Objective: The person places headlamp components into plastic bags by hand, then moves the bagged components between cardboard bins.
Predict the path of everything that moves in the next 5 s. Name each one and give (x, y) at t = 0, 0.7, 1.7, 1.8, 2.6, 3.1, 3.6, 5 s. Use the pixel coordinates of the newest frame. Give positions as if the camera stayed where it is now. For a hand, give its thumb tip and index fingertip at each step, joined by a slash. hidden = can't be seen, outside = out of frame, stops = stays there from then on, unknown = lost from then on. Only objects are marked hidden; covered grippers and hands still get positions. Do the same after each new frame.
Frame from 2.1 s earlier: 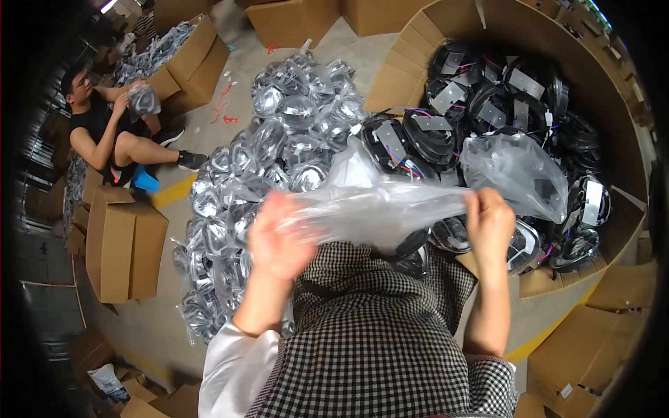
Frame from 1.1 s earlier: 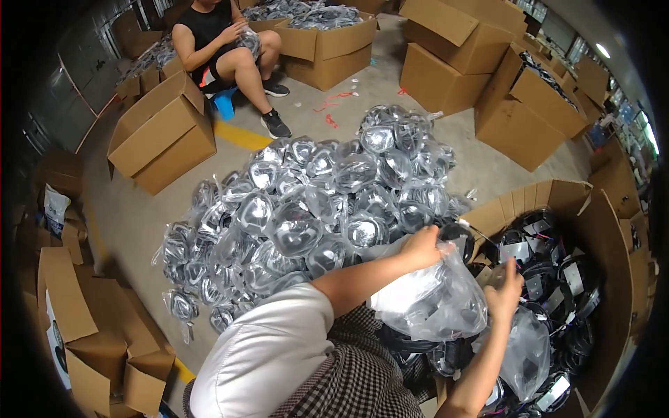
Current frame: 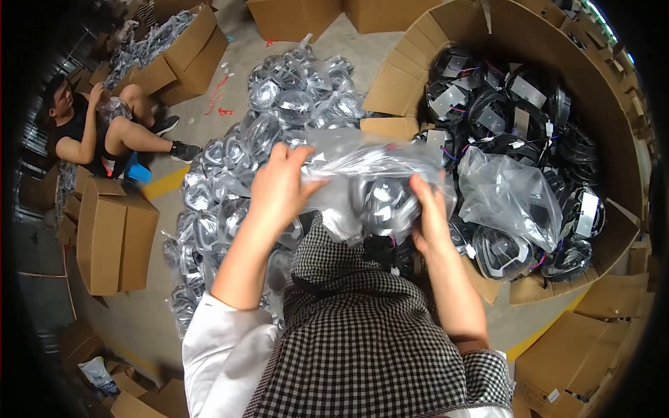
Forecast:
clear plastic bag: (366, 178) (401, 184) (269, 240) (282, 230) hidden hidden hidden hidden
clear plastic bag: (507, 196) (507, 196) (507, 196) (507, 196) (444, 159) (472, 174) (447, 203) (430, 184)
black headlamp with clear lens: (382, 188) (407, 203) (269, 240) (281, 232) hidden hidden hidden hidden
black headlamp with clear lens: (387, 205) (412, 203) (269, 245) (283, 234) hidden hidden hidden hidden
black headlamp with clear lens: hidden hidden (559, 179) (559, 179) (577, 212) (568, 290) (461, 318) (473, 280)
black headlamp with clear lens: (502, 251) (502, 251) (502, 251) (502, 251) (502, 251) (495, 257) (444, 287) (441, 229)
left hand: (315, 184)/(308, 160) (361, 191)/(389, 193) (173, 110)/(171, 122) (235, 110)/(234, 109) (443, 174)/(456, 168) (457, 252)/(478, 240) (399, 282)/(412, 286) (377, 230)/(383, 224)
right hand: (411, 179)/(412, 166) (478, 185)/(486, 110) (505, 224)/(513, 201) (554, 204)/(568, 190) (563, 214)/(592, 214) (571, 319)/(576, 288) (477, 330)/(458, 269) (495, 296)/(472, 222)

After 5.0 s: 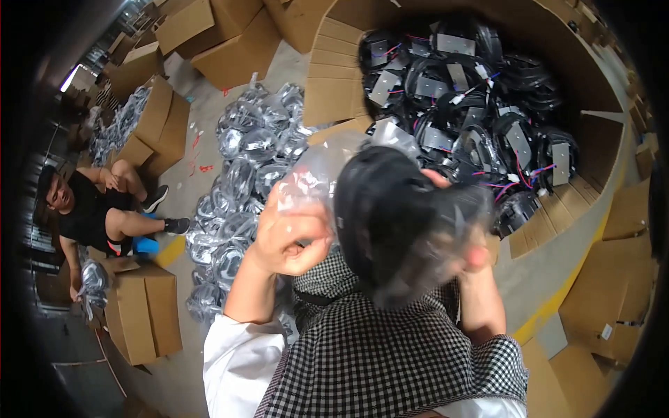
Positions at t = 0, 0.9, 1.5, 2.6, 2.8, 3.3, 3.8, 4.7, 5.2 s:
clear plastic bag: (329, 172) (351, 158) (346, 161) (322, 198) (303, 227) (221, 195) hidden hidden hidden
clear plastic bag: hidden hidden hidden hidden hidden (311, 202) (303, 213) (339, 249) (401, 234)
black headlamp with clear lens: (434, 249) (385, 181) (369, 174) (323, 203) (307, 246) (225, 200) hidden hidden hidden
black headlamp with clear lens: (378, 209) (363, 188) (359, 175) (323, 199) (303, 238) (221, 198) hidden hidden hidden
left hand: (323, 228)/(320, 221) (317, 230)/(316, 226) (255, 185)/(252, 171) (287, 220)/(303, 219) (213, 211)/(210, 229) (221, 202)/(222, 205) (282, 217)/(315, 224) (230, 255)/(252, 250) (364, 192)/(366, 184)
right hand: (467, 258)/(427, 192) (418, 155)/(397, 154) (429, 157)/(437, 141) (315, 235)/(299, 202) (349, 207)/(341, 196) (331, 219)/(321, 212) (338, 221)/(326, 215) (421, 240)/(424, 229) (486, 236)/(517, 211)

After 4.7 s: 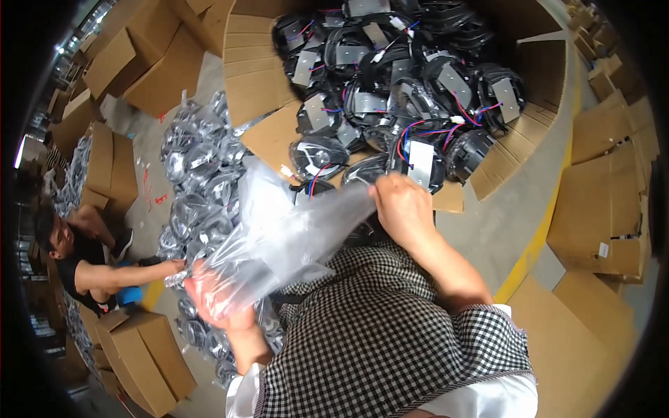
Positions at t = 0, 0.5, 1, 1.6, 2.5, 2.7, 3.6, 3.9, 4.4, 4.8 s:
clear plastic bag: (287, 240) (349, 209) (362, 203) (339, 234) (297, 140) (315, 139) (229, 170) (221, 206) (217, 286) hidden
black headlamp with clear lens: (470, 155) (470, 155) (469, 165) (432, 265) (351, 149) (319, 124) (216, 178) (214, 215) (219, 290) hidden
black headlamp with clear lens: (419, 164) (419, 164) (398, 172) (404, 249) (339, 158) (309, 147) (196, 188) (193, 224) (214, 292) hidden
left hand: (188, 276)/(206, 265) (299, 177)/(299, 168) (366, 157)/(365, 160) (348, 176)/(346, 169) (269, 216)/(245, 193) (273, 224)/(263, 217) (219, 134)/(247, 124) (224, 192)/(248, 184) (135, 270)/(144, 285) (241, 238)/(252, 237)
right hand: (372, 209)/(373, 198) (441, 188)/(468, 154) (469, 203)/(501, 150) (489, 239)/(417, 207) (406, 120)/(381, 111) (381, 116)/(388, 100) (298, 198)/(271, 168) (264, 201)/(255, 183) (264, 214)/(265, 207) (272, 194)/(274, 193)

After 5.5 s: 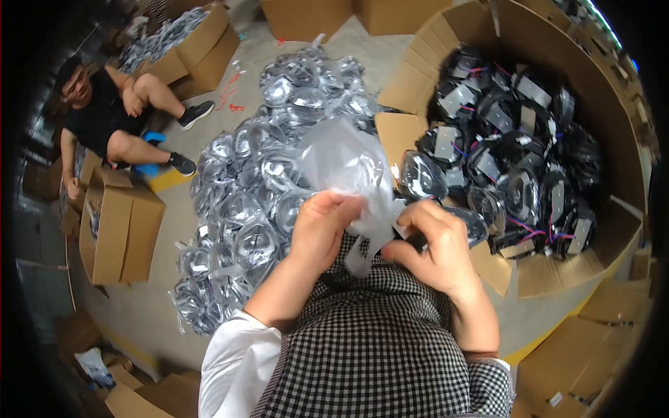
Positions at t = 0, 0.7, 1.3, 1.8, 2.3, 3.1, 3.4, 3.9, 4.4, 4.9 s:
clear plastic bag: (350, 183) (374, 210) (412, 238) (425, 274) (414, 175) (436, 187) (460, 190) (424, 160) (310, 221) (249, 184)
black headlamp with clear lens: (465, 225) (465, 225) (482, 211) (473, 255) (516, 268) (446, 199) (459, 193) (422, 152) (314, 228) (249, 184)
black headlamp with clear lens: (422, 176) (422, 176) (432, 158) (463, 273) (496, 242) (430, 192) (449, 190) (419, 150) (310, 225) (249, 184)
left hand: (347, 198)/(363, 199) (329, 153)/(340, 143) (419, 181)/(423, 161) (448, 254)/(460, 221) (388, 130)/(381, 113) (356, 170)/(363, 167) (473, 213)/(478, 224) (423, 158)/(448, 172) (217, 136)/(213, 159) (331, 183)/(345, 202)
right hand: (393, 231)/(407, 226) (454, 283)/(452, 235) (491, 226)/(508, 209) (497, 259)/(490, 208) (550, 280)/(531, 238) (448, 234)/(469, 196) (524, 210)/(529, 161) (474, 260)/(467, 214) (394, 183)/(393, 171) (393, 170)/(389, 163)

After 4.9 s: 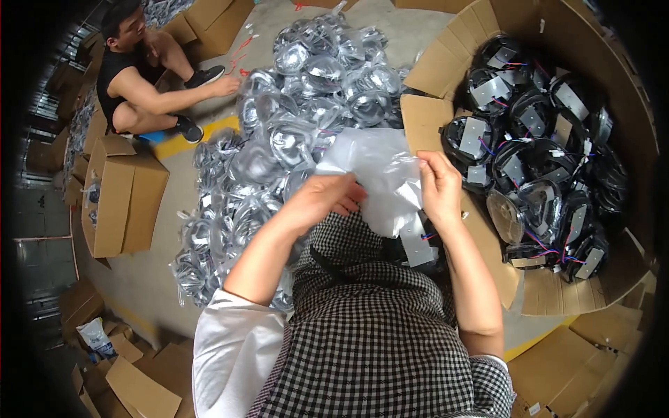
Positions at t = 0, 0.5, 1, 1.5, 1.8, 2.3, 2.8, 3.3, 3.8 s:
clear plastic bag: (378, 178) (391, 199) (431, 218) (467, 239) (380, 112) (410, 195) (390, 238) (435, 181) (440, 169)
black headlamp with clear lens: (416, 242) (416, 242) (416, 242) (416, 242) (416, 242) (418, 255) (434, 196) (573, 275) (467, 188)
black headlamp with clear lens: (437, 256) (437, 256) (437, 256) (437, 256) (437, 256) (425, 262) (509, 289) (567, 320) (459, 195)
left hand: (350, 173)/(362, 194) (366, 192)/(386, 192) (416, 230)/(431, 228) (441, 238)/(453, 222) (342, 84)/(356, 53) (410, 249)/(414, 245) (396, 216)/(401, 198) (412, 118)/(402, 105) (364, 174)/(376, 153)
right hand: (420, 165)/(415, 157) (436, 240)/(440, 224) (438, 240)/(441, 242) (463, 247)/(486, 205) (487, 251)/(492, 234) (416, 261)/(425, 233) (501, 316)/(532, 244) (545, 341)/(553, 280) (467, 189)/(481, 195)

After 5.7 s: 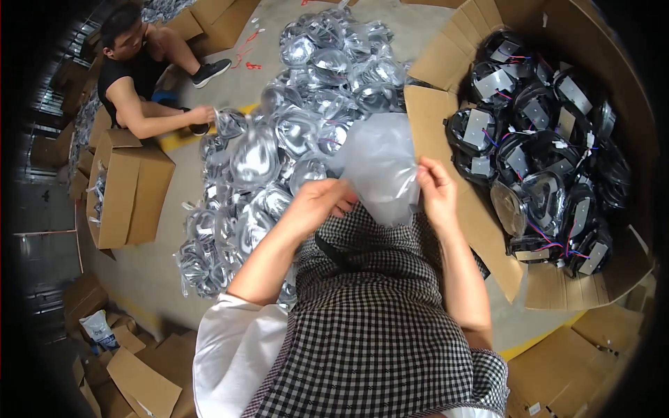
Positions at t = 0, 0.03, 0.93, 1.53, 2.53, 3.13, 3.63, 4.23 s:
clear plastic bag: (382, 167) (384, 168) (439, 205) (425, 216) (468, 183) (411, 191) (416, 214) (439, 158)
clear plastic bag: hidden hidden hidden (535, 253) (519, 257) stops
black headlamp with clear lens: (474, 129) (474, 129) (474, 129) (474, 129) (473, 108) (431, 110) (470, 241) (447, 168)
black headlamp with clear lens: (544, 204) (544, 204) (544, 204) (544, 204) (557, 202) (524, 204) (482, 289) (463, 160)
left hand: (338, 183)/(341, 190) (350, 183)/(357, 195) (395, 175)/(409, 178) (391, 191)/(400, 170) (472, 130)/(454, 94) (424, 127)/(417, 82) (456, 139)/(452, 123) (387, 137)/(396, 126)
right hand: (411, 176)/(409, 163) (420, 173)/(419, 161) (493, 233)/(497, 227) (456, 230)/(466, 196) (527, 215)/(546, 211) (505, 226)/(513, 206) (504, 298)/(508, 241) (481, 169)/(478, 162)

